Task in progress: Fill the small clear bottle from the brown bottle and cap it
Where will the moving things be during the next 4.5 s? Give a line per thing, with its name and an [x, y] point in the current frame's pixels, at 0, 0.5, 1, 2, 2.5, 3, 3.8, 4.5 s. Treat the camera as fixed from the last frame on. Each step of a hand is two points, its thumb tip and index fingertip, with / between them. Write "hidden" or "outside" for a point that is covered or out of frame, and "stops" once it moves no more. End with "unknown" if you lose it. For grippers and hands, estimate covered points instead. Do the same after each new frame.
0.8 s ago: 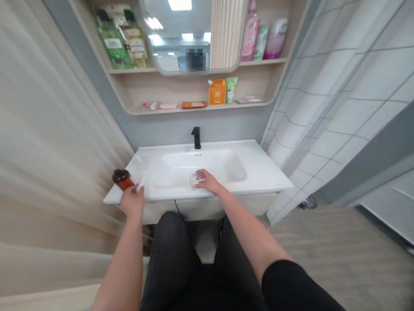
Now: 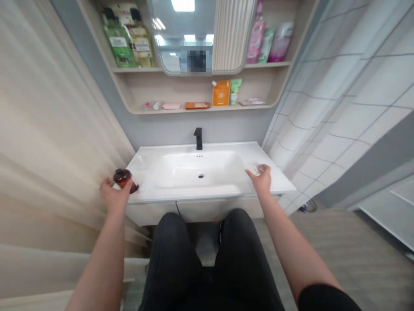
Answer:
small clear square bottle: [255, 170] [263, 169] [263, 173] stops
brown bottle: [123, 181] [118, 180] [172, 186] [213, 220] [210, 222] [208, 223] [214, 214] [220, 199]
black bottle cap: [117, 173] [111, 174] [167, 174] [211, 213] hidden hidden [139, 186] [128, 184]
right hand: [246, 169]/[259, 166] [255, 168]/[274, 164] [210, 210]/[215, 186] [205, 237]/[207, 208] [202, 241]/[203, 211] [201, 240]/[202, 212] [207, 229]/[210, 204] [212, 211]/[217, 191]

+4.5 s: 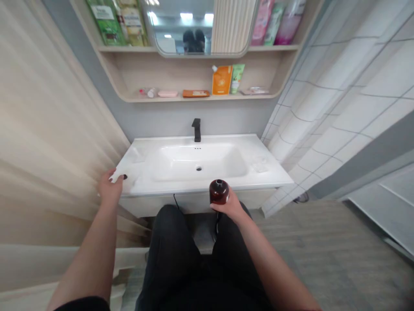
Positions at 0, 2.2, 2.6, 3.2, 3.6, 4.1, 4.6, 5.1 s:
small clear square bottle: [261, 165] [255, 161] [217, 164] [211, 164] [210, 164] [209, 166] stops
brown bottle: [219, 193] [106, 176] [153, 163] [190, 157] [193, 160] stops
left hand: [124, 175]/[117, 171] [119, 176]/[104, 175] [162, 166]/[151, 156] [196, 163]/[189, 152] [197, 167]/[193, 156] [197, 168]/[196, 157] [195, 167]/[197, 157] [193, 166]/[198, 157]
right hand: [210, 204]/[216, 184] [247, 164]/[257, 158] [216, 169]/[219, 159] [208, 171]/[210, 161] [207, 171]/[209, 160] stops

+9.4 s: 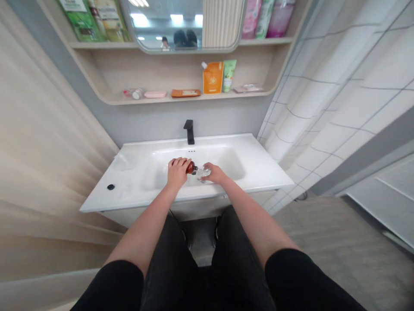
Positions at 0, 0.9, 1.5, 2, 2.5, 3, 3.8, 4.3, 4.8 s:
small clear square bottle: [203, 172] [203, 173] [203, 173] [203, 172] [203, 173] [203, 173] [207, 166] [254, 162] [264, 164]
left hand: [185, 170]/[192, 160] [186, 169]/[192, 160] [186, 169]/[192, 160] [186, 170]/[193, 159] [186, 169]/[193, 160] [186, 170]/[193, 160] [191, 171]/[184, 159] [190, 170]/[181, 159] [189, 169]/[180, 158]
right hand: [201, 180]/[203, 167] [201, 180]/[203, 167] [201, 180]/[203, 167] [201, 180]/[203, 167] [201, 180]/[203, 167] [201, 180]/[203, 167] [205, 171]/[209, 162] [248, 166]/[257, 158] [257, 167]/[271, 162]

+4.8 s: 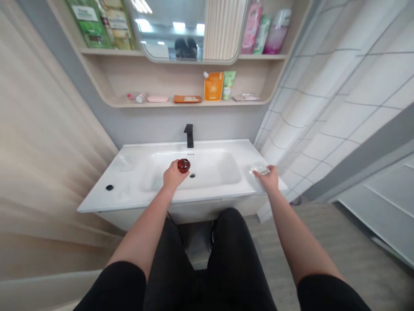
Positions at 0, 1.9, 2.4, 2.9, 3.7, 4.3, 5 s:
small clear square bottle: [260, 169] [263, 173] [260, 167] [246, 176] [208, 206] [205, 215] [206, 227]
white spray cap with tube: [125, 188] [125, 188] [128, 187] [135, 185] [187, 192] [198, 206] [201, 218]
brown bottle: [183, 166] [102, 174] stops
left hand: [188, 172]/[180, 161] [101, 173]/[75, 169] [134, 187]/[121, 184] [140, 185]/[136, 184] [192, 196]/[191, 189] [205, 209]/[208, 199] [198, 226]/[207, 210]
right hand: [254, 171]/[266, 167] [256, 172]/[273, 169] [250, 170]/[267, 164] [238, 181]/[248, 172] [201, 220]/[207, 196] [197, 229]/[203, 202] [197, 245]/[201, 214]

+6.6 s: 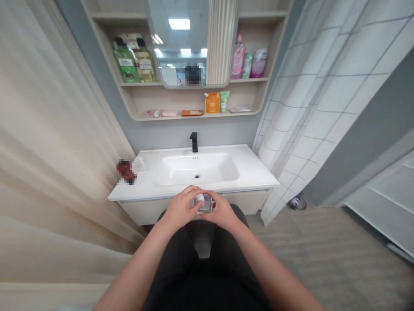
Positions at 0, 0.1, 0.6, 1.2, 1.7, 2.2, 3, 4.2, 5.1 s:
small clear square bottle: [204, 204] [204, 203] [205, 205] [202, 208] [204, 202] [246, 165] hidden [245, 158] [245, 158]
white spray cap with tube: [200, 198] [200, 197] [201, 198] [200, 200] [204, 197] [250, 163] hidden [249, 154] [249, 154]
small clear bottle: [140, 164] [140, 164] [140, 164] [140, 164] [140, 164] [140, 164] [140, 164] [205, 175] [201, 178]
white spray cap with tube: [137, 160] [137, 160] [137, 160] [137, 160] [137, 160] [137, 160] [137, 160] [184, 171] [194, 174]
left hand: [197, 202]/[207, 193] [196, 202]/[207, 190] [203, 202]/[203, 191] [204, 207]/[202, 193] [201, 204]/[200, 188] [177, 185]/[175, 180] [176, 184]/[177, 182] [188, 172]/[186, 170] [194, 173]/[195, 174]
right hand: [199, 217]/[201, 195] [199, 216]/[202, 194] [200, 218]/[202, 195] [198, 223]/[199, 197] [202, 215]/[203, 195] [239, 167]/[250, 163] unknown

